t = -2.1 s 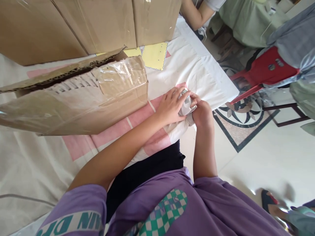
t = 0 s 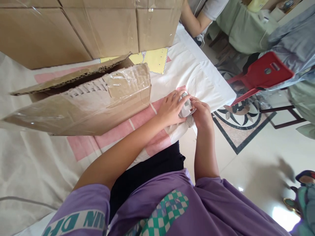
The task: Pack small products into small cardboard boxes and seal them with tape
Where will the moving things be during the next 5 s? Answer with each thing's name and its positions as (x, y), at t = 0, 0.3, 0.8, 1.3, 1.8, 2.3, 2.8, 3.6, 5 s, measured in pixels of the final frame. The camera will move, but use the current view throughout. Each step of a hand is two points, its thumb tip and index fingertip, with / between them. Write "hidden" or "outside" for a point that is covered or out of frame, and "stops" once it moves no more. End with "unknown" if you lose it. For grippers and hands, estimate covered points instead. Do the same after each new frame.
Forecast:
strip of clear tape: hidden hidden hidden hidden hidden hidden hidden (195, 110) (190, 115)
left hand: (184, 117)/(190, 96) (184, 118)/(189, 96) (186, 115)/(188, 94) (188, 114)/(189, 94) (184, 115)/(189, 94) (185, 117)/(188, 93) (183, 117)/(187, 94) (182, 116)/(186, 93) (177, 112)/(176, 99)
right hand: (192, 100)/(193, 109) (192, 101)/(194, 110) (194, 110)/(194, 120) (192, 112)/(195, 122) (193, 111)/(195, 121) (193, 112)/(194, 120) (191, 113)/(192, 120) (193, 115)/(193, 122) (208, 113)/(206, 123)

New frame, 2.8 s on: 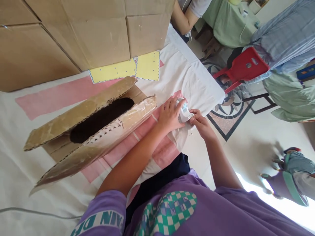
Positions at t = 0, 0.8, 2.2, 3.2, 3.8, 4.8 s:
small brown cardboard box with old tape and printed text: (98, 130) (98, 130) (98, 130) (112, 134) (112, 123) (109, 125)
strip of clear tape: hidden (193, 116) (191, 123) (121, 203) (64, 163) (90, 126)
left hand: (182, 121)/(184, 100) (181, 121)/(183, 99) (178, 122)/(177, 110) (119, 205)/(122, 211) (47, 175)/(48, 182) (80, 136)/(75, 137)
right hand: (190, 118)/(190, 124) (192, 120)/(192, 126) (206, 120)/(204, 127) (129, 117)/(114, 104) (92, 104)/(100, 103) (98, 105)/(101, 103)

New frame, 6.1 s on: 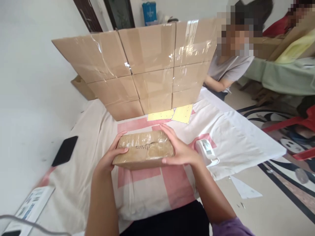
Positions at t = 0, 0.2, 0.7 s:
small brown cardboard box with old tape and printed text: (144, 149) (151, 153) (229, 103)
left hand: (129, 147)/(127, 133) (120, 140)/(126, 132) (131, 138)/(138, 134)
right hand: (160, 162)/(159, 128) (172, 169)/(170, 145) (234, 108)/(259, 100)

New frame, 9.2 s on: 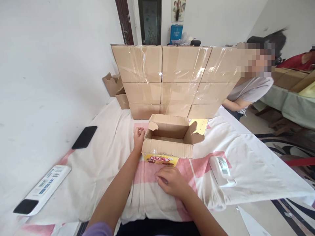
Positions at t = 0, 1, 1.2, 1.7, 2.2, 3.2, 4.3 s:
yellow snack box: (161, 160) (158, 159) (159, 159) (159, 169) (175, 120) (173, 137) (174, 141)
right hand: (158, 179)/(156, 181) (167, 170)/(162, 161) (167, 179)/(161, 166) (170, 176)/(161, 165) (192, 132)/(186, 117) (184, 140)/(176, 130) (178, 144)/(171, 136)

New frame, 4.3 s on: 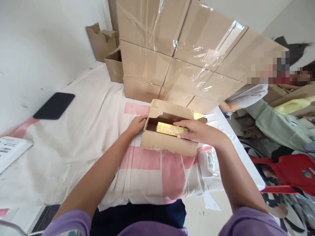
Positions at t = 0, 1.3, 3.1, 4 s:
small brown cardboard box with notched side flaps: (170, 129) (168, 128) (174, 129) (175, 134)
left hand: (147, 120)/(152, 120) (146, 118)/(150, 121) (142, 92)/(154, 107) (154, 94)/(152, 111)
right hand: (178, 134)/(171, 124) (174, 127)/(171, 125) (190, 128)/(196, 113) (187, 153)/(190, 123)

